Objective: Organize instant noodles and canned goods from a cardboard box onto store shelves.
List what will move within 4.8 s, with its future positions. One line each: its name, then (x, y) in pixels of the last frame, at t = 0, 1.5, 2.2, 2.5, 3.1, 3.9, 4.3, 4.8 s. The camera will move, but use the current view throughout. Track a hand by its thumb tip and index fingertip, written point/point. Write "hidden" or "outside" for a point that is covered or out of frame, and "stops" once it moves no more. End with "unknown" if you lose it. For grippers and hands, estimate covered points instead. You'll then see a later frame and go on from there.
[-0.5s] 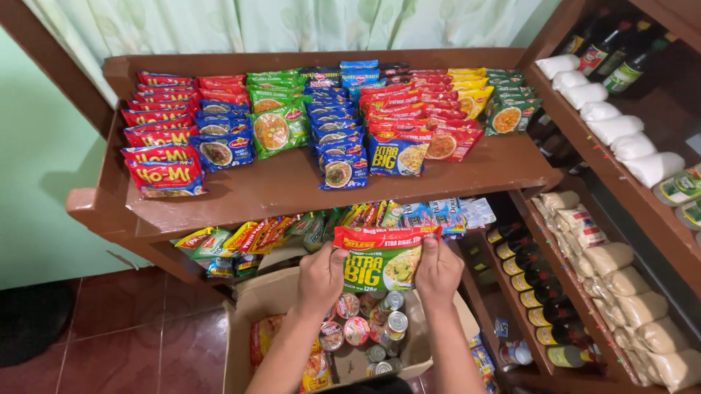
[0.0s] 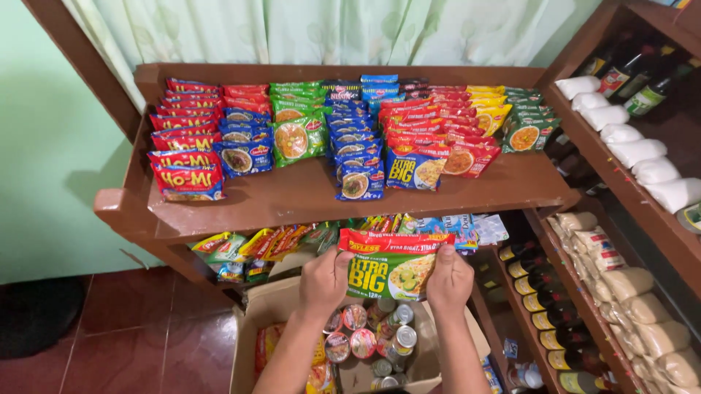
green Xtra Big noodle packet with red top: (392, 266) (589, 174) (506, 122) (513, 117) stops
left hand: (349, 252)/(347, 256) (541, 169)/(528, 170) (512, 173)/(505, 152) (513, 175)/(510, 157) (505, 172)/(505, 160) (509, 173)/(507, 160) stops
right hand: (448, 247)/(430, 255) (562, 194)/(564, 191) (500, 130)/(502, 131) (499, 133)/(516, 132) (488, 141)/(492, 122) (518, 145)/(535, 131) (524, 145)/(535, 136) (515, 154)/(516, 155)

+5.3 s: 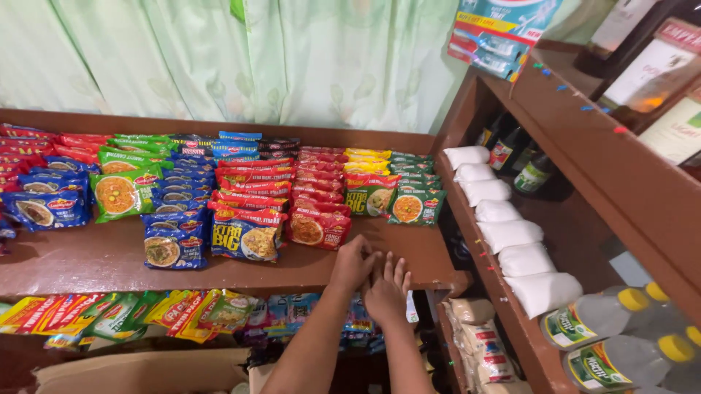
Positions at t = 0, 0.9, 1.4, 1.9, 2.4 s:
left hand: (378, 253)/(367, 252) outside/(405, 377) (128, 377)/(121, 362) (283, 347)/(283, 314) outside/(313, 368)
right hand: (364, 278)/(380, 254) (363, 335)/(312, 313) (487, 326)/(456, 297) (307, 351)/(290, 319) (340, 311)/(331, 293)

